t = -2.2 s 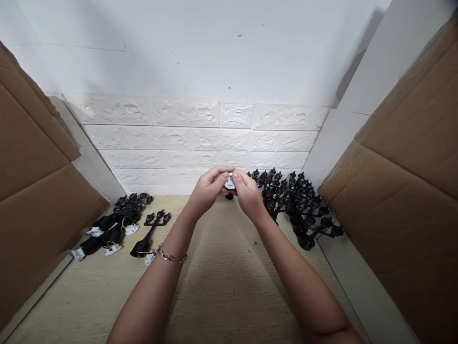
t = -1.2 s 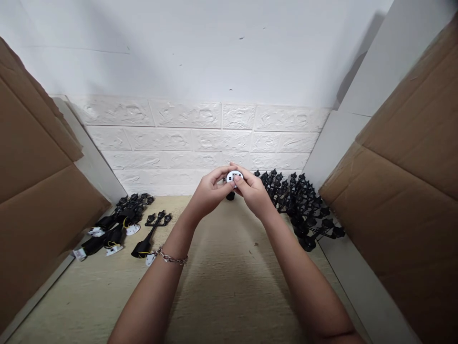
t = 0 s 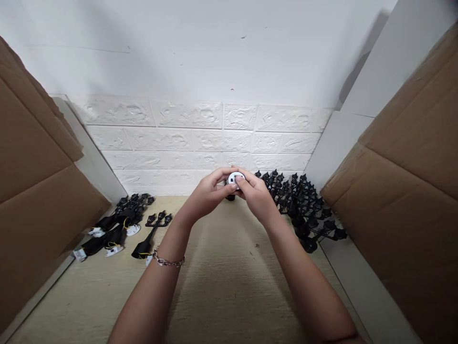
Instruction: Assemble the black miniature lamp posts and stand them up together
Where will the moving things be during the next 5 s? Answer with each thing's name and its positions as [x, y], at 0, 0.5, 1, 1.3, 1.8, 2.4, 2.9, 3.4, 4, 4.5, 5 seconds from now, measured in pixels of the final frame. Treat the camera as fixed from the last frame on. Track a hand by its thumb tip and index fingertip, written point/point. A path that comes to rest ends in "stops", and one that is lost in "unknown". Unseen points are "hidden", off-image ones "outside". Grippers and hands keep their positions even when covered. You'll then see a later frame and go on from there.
left hand: [238, 186]/[240, 172] [241, 191]/[243, 175] [242, 190]/[243, 183] [238, 188]/[231, 171] [232, 174]/[234, 172] [232, 174]/[238, 174] [233, 176]/[240, 175] [239, 179]/[238, 174] [237, 181]/[238, 172] [239, 182]/[241, 173] [238, 195]/[238, 176]
right hand: [236, 176]/[228, 168] [235, 175]/[228, 177] [232, 179]/[228, 178] [242, 169]/[238, 165] [237, 172]/[227, 170] [238, 171]/[227, 176] [239, 175]/[228, 175] [241, 171]/[231, 171] [236, 174]/[224, 172] [238, 174]/[228, 175] [231, 178]/[225, 177]

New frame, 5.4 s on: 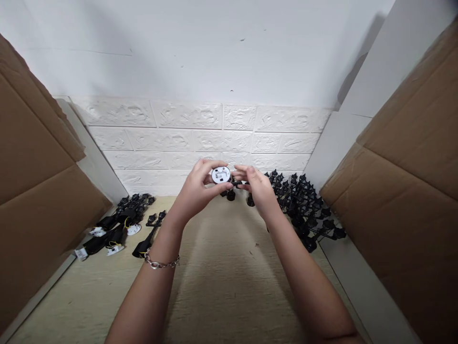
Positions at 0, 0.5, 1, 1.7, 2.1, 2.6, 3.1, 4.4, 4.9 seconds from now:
black three-lantern miniature lamp post: [224, 179] [214, 167] [224, 177] [239, 200] [232, 189] [229, 194] [226, 192] [222, 195] [226, 189]
left hand: [230, 185]/[228, 167] [190, 152]/[191, 152] [207, 181]/[208, 179] [242, 200]/[237, 203] [232, 179]/[227, 190] [230, 180]/[226, 193] [228, 177]/[223, 185] [226, 177]/[219, 188] [230, 178]/[223, 187]
right hand: [246, 167]/[233, 167] [240, 175]/[237, 177] [251, 167]/[250, 171] [241, 173]/[239, 180] [253, 165]/[248, 171] [237, 185]/[248, 195] [234, 181]/[245, 189] [231, 183]/[229, 188] [234, 179]/[235, 188]

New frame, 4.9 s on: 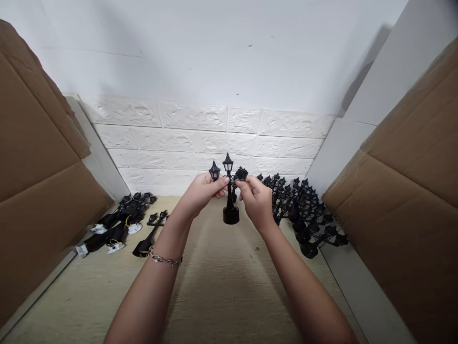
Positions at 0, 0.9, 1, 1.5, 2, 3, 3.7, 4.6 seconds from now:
black three-lantern miniature lamp post: [230, 191] [226, 188] [224, 189] [233, 193] [244, 209] [240, 200] [217, 188] [258, 201]
left hand: [234, 180]/[226, 189] [232, 180]/[224, 186] [231, 181]/[224, 189] [233, 179]/[228, 191] [248, 193]/[240, 207] [245, 192]/[243, 196] [211, 183]/[209, 179] [251, 200]/[249, 195]
right hand: [238, 182]/[238, 190] [238, 181]/[241, 193] [237, 183]/[240, 195] [238, 182]/[243, 194] [259, 190]/[247, 191] [262, 177]/[252, 186] [226, 198]/[228, 198] [197, 274]/[204, 266]

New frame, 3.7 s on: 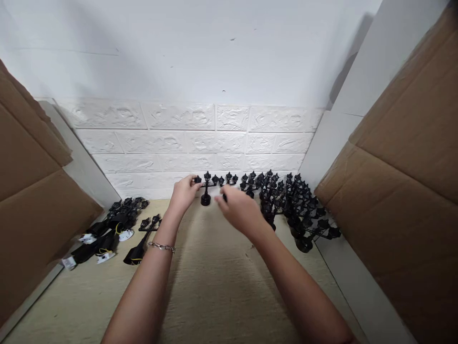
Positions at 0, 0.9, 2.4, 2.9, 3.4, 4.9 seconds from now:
black three-lantern miniature lamp post: [207, 189] [252, 199] [245, 222] stops
black three-lantern miniature lamp post: [143, 240] [143, 240] [143, 240] [148, 232] [163, 176] [182, 171]
left hand: [202, 184]/[200, 180] [244, 199]/[242, 194] unknown
right hand: [217, 199]/[220, 199] [185, 281]/[195, 272] [181, 290]/[193, 274] [181, 292]/[194, 276] [194, 255]/[198, 242] [202, 199]/[218, 169]

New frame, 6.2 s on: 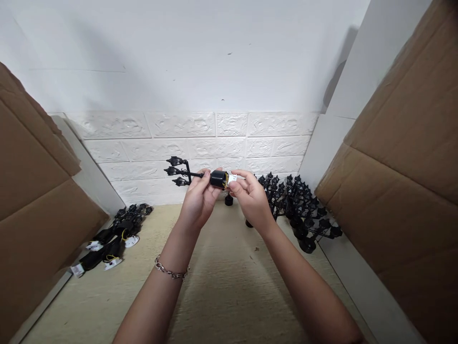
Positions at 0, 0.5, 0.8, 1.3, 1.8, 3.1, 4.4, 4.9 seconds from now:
black three-lantern miniature lamp post: [200, 176] [199, 176] [199, 175] [212, 180] [214, 181] [226, 182] stops
left hand: [209, 174]/[209, 172] [219, 177]/[216, 175] [215, 174]/[214, 173] [216, 178]/[224, 178] [216, 177]/[226, 178] [225, 180]/[232, 175] stops
right hand: [229, 183]/[230, 175] [232, 180]/[230, 178] [223, 191]/[226, 175] [226, 193]/[231, 170] [224, 191]/[226, 173] [223, 190]/[229, 178] [235, 179]/[229, 178] [235, 180]/[230, 178]

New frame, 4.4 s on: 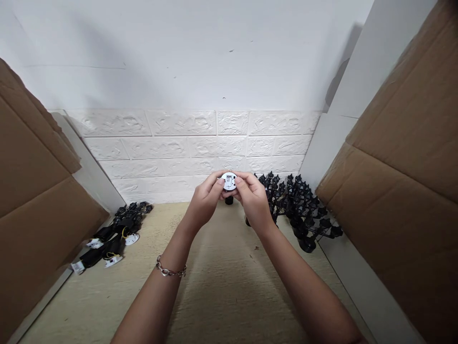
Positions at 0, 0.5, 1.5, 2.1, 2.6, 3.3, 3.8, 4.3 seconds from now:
black three-lantern miniature lamp post: [228, 182] [229, 183] [231, 184] [234, 187] [235, 187] [234, 187] [237, 185] [238, 186]
left hand: [223, 180]/[231, 174] [224, 181]/[233, 174] [224, 180]/[235, 177] [239, 189]/[241, 180] [244, 195]/[243, 184] [242, 193]/[245, 184] [236, 185]/[240, 179] [237, 186]/[241, 181]
right hand: [235, 177]/[229, 176] [236, 179]/[231, 177] [240, 176]/[230, 171] [240, 177]/[229, 173] [238, 176]/[231, 174] [240, 177]/[233, 179] [245, 171]/[229, 171] [244, 175]/[229, 171]

